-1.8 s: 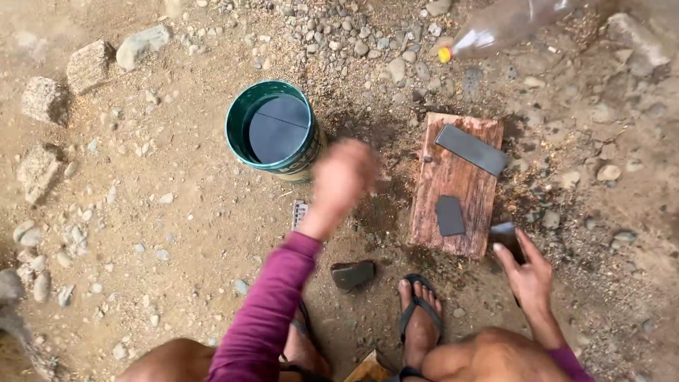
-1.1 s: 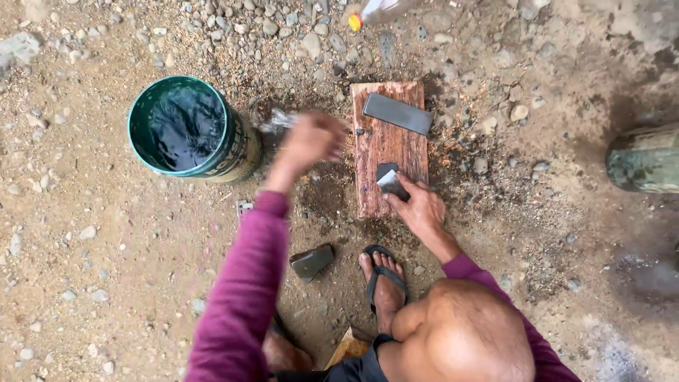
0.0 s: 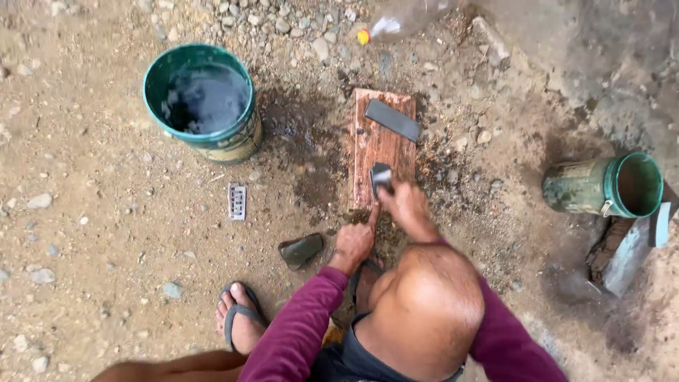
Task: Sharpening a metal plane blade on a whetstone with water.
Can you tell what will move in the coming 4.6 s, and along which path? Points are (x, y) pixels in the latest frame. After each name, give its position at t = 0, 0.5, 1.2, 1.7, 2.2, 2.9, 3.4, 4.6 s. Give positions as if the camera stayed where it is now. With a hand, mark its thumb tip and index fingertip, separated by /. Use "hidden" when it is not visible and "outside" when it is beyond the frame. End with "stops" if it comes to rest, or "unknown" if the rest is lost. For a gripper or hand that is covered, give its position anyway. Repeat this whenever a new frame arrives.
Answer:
metal plane blade: (385, 184) (386, 179) (383, 182) (385, 199) (382, 186) stops
left hand: (368, 229)/(373, 200) (362, 228)/(363, 199) (199, 198)/(186, 172) (187, 250)/(179, 208) (208, 241)/(197, 197) (206, 242)/(195, 200) (205, 242)/(202, 194) (208, 245)/(205, 198)

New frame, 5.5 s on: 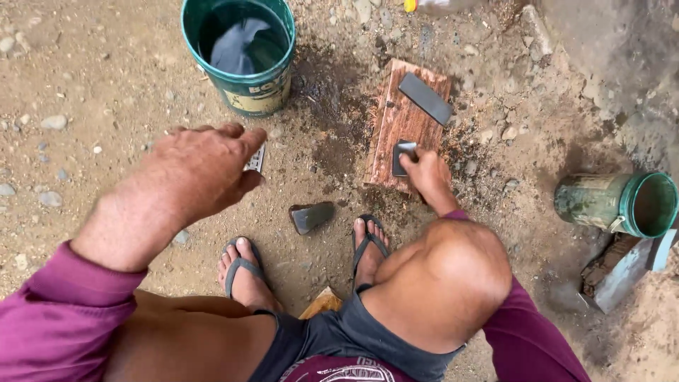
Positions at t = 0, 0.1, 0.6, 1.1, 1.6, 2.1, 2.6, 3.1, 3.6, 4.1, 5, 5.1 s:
metal plane blade: (410, 155) (402, 169) (406, 158) (400, 176) (406, 152) (398, 179) (417, 156) (402, 178) (414, 158) (407, 179) (413, 160) (401, 181)
left hand: (261, 182)/(257, 141) (261, 182)/(259, 140) (260, 176)/(254, 141) (256, 175)/(250, 140) (250, 175)/(243, 142) stops
right hand: (404, 165)/(411, 159) (402, 171)/(410, 162) (400, 172)/(404, 164) (400, 171)/(408, 162) (400, 166)/(405, 159) (399, 176)/(407, 167) (404, 167)/(413, 162) (402, 177)/(408, 174) (406, 169)/(413, 163) (406, 175)/(413, 169) (410, 167)/(415, 165) (400, 181)/(406, 180)

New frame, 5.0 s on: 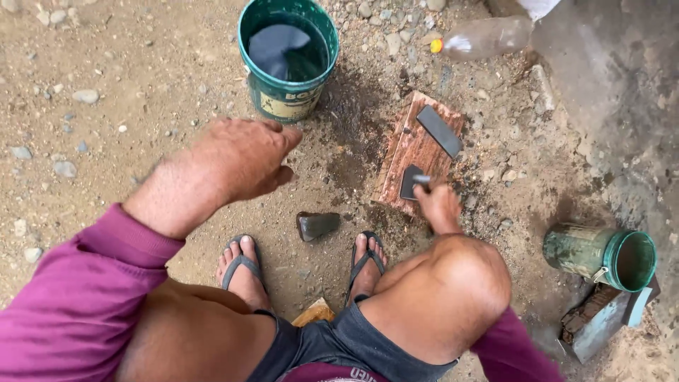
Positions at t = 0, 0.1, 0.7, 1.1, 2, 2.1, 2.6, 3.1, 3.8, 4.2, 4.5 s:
metal plane blade: (423, 186) (409, 204) (409, 189) (406, 200) (404, 202) (414, 189) (416, 189) (421, 188) (428, 180) stops
right hand: (419, 192)/(424, 191) (409, 203)/(413, 203) (405, 193)/(413, 186) (402, 201)/(410, 194) (403, 199)/(410, 190) (406, 193)/(414, 185) (411, 192)/(420, 188) (417, 196)/(420, 194) (419, 188)/(428, 185) stops

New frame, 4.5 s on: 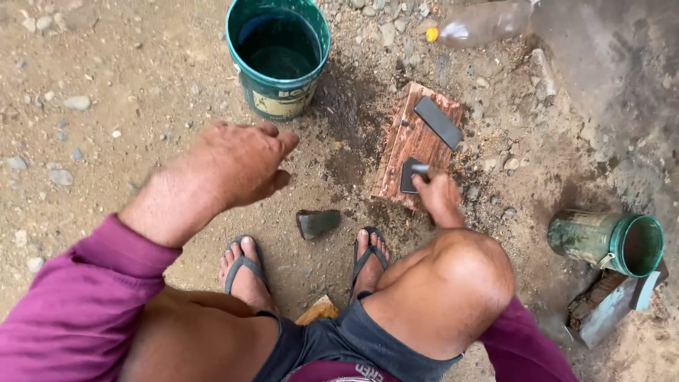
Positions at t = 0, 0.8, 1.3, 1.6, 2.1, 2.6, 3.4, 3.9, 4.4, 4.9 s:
metal plane blade: (422, 175) (406, 202) (410, 175) (412, 175) (404, 203) (418, 178) (410, 197) (415, 173) (409, 181) (407, 194)
left hand: (287, 183)/(282, 153) (283, 184)/(282, 150) (283, 181)/(277, 150) (282, 182)/(278, 152) (285, 183)/(285, 149) (286, 182)/(283, 151) (284, 190)/(282, 158) (248, 181)/(246, 144) (256, 181)/(256, 142) (251, 188)/(250, 151)
right hand: (416, 187)/(422, 182) (405, 197)/(414, 188) (403, 185)/(411, 178) (406, 187)/(413, 181) (402, 198)/(410, 190) (411, 186)/(419, 186) (406, 198)/(414, 192) (418, 159)/(409, 160) (414, 166)/(409, 158) (417, 179)/(418, 166)

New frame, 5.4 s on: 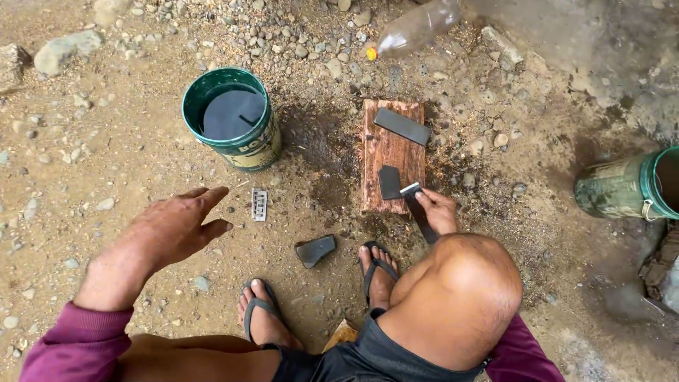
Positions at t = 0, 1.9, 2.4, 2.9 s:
metal plane blade: (420, 213) (413, 192) (403, 193) (395, 203)
right hand: (418, 194)/(420, 185) (407, 193)/(426, 177) (398, 198)/(410, 178) (394, 205)/(402, 187)

